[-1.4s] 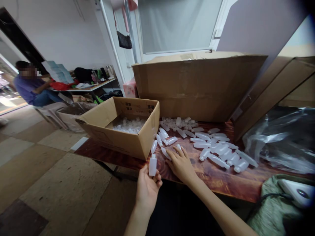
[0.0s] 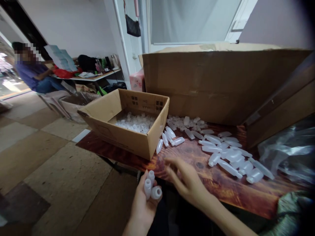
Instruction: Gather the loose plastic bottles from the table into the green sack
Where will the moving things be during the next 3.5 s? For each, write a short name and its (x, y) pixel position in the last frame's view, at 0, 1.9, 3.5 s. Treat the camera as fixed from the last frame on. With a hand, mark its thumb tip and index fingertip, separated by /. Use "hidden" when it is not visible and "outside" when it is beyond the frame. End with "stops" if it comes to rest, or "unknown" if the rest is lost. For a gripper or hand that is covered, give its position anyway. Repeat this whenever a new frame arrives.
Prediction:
bunch of translucent plastic bottles: (152, 187) (152, 196) (156, 190)
left hand: (150, 171)/(152, 175) (145, 183)/(150, 185) (147, 174)/(154, 175)
right hand: (165, 168)/(162, 160) (179, 146)/(173, 141) (176, 139)/(172, 137)

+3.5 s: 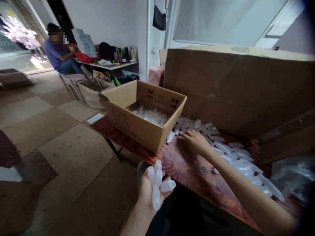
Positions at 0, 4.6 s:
bunch of translucent plastic bottles: (158, 184) (188, 157)
left hand: (153, 166)/(159, 169) (190, 144)/(192, 147)
right hand: (185, 140)/(181, 137) (232, 123)/(230, 125)

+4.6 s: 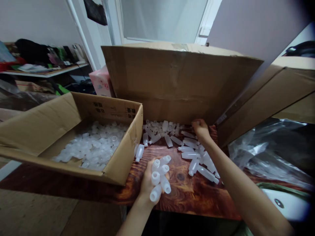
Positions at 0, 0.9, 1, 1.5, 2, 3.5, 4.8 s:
bunch of translucent plastic bottles: (160, 177) (154, 210) (155, 215) (156, 228) (151, 226) outside outside
handful of small clear bottle caps: hidden (175, 181) (176, 188) (183, 204) (183, 195) (179, 217) outside
left hand: (158, 160)/(162, 159) (150, 185)/(156, 183) (152, 188)/(158, 186) (154, 194)/(158, 195) (147, 194)/(152, 195) (140, 204)/(144, 202) (142, 207)/(150, 205)
right hand: (192, 118)/(192, 120) (168, 182)/(167, 175) (170, 191)/(169, 183) (172, 206)/(174, 205) (172, 186)/(178, 193) (170, 221)/(171, 217) outside

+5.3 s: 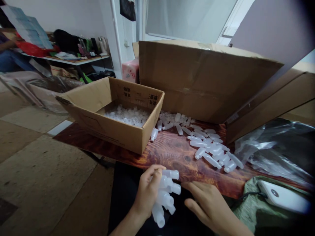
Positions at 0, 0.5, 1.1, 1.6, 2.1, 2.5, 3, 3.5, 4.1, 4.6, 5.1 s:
bunch of translucent plastic bottles: (165, 194) (167, 194) (165, 180) (171, 184) (177, 187) (179, 186) (172, 176) (176, 177) (175, 178) (176, 182) (180, 180)
left hand: (160, 168)/(165, 171) (161, 169)/(165, 172) (156, 161)/(158, 161) (163, 163)/(165, 163) (170, 165)/(172, 165) (171, 164)/(172, 163) (163, 159)/(164, 155) (166, 164)/(169, 158) (165, 164)/(168, 158) (170, 168)/(173, 161) (171, 168)/(174, 161)
right hand: (184, 210)/(179, 185) (179, 197)/(176, 188) (181, 201)/(178, 185) (180, 204)/(180, 193) (187, 218)/(185, 198) (187, 205)/(185, 198) (185, 205)/(183, 209) (179, 215)/(176, 206) (177, 208)/(175, 210) (181, 215)/(179, 209) (181, 206)/(176, 208)

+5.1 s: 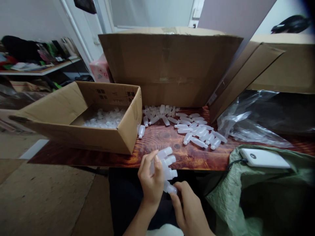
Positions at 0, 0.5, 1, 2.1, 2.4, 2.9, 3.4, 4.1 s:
bunch of translucent plastic bottles: (167, 168) (169, 165) (153, 155) (157, 156) (160, 162) (163, 166) (168, 173) (168, 178)
left hand: (157, 160)/(159, 152) (159, 158)/(161, 150) (142, 143)/(145, 140) (148, 141)/(152, 141) (152, 143)/(156, 142) (156, 150)/(158, 148) (164, 161)/(166, 153) (165, 160)/(169, 157)
right hand: (173, 191)/(170, 194) (174, 185)/(173, 192) (179, 135)/(176, 148) (175, 108)/(174, 112) (170, 138)/(165, 131) (175, 158)/(169, 153) (180, 163)/(177, 168) (182, 171)/(181, 171)

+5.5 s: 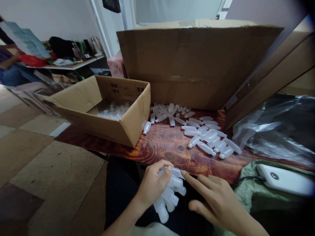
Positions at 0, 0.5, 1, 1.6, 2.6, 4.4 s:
bunch of translucent plastic bottles: (169, 191) (169, 191) (162, 181) (177, 191) (193, 198) hidden
left hand: (171, 167)/(175, 170) (169, 167)/(172, 169) (157, 161)/(160, 160) (173, 169)/(176, 166) (188, 175)/(188, 173) (195, 150)/(192, 145)
right hand: (189, 212)/(180, 180) (182, 187)/(179, 178) (187, 206)/(180, 193) (191, 208)/(184, 199) (204, 219)/(197, 204) (275, 210)/(275, 201)

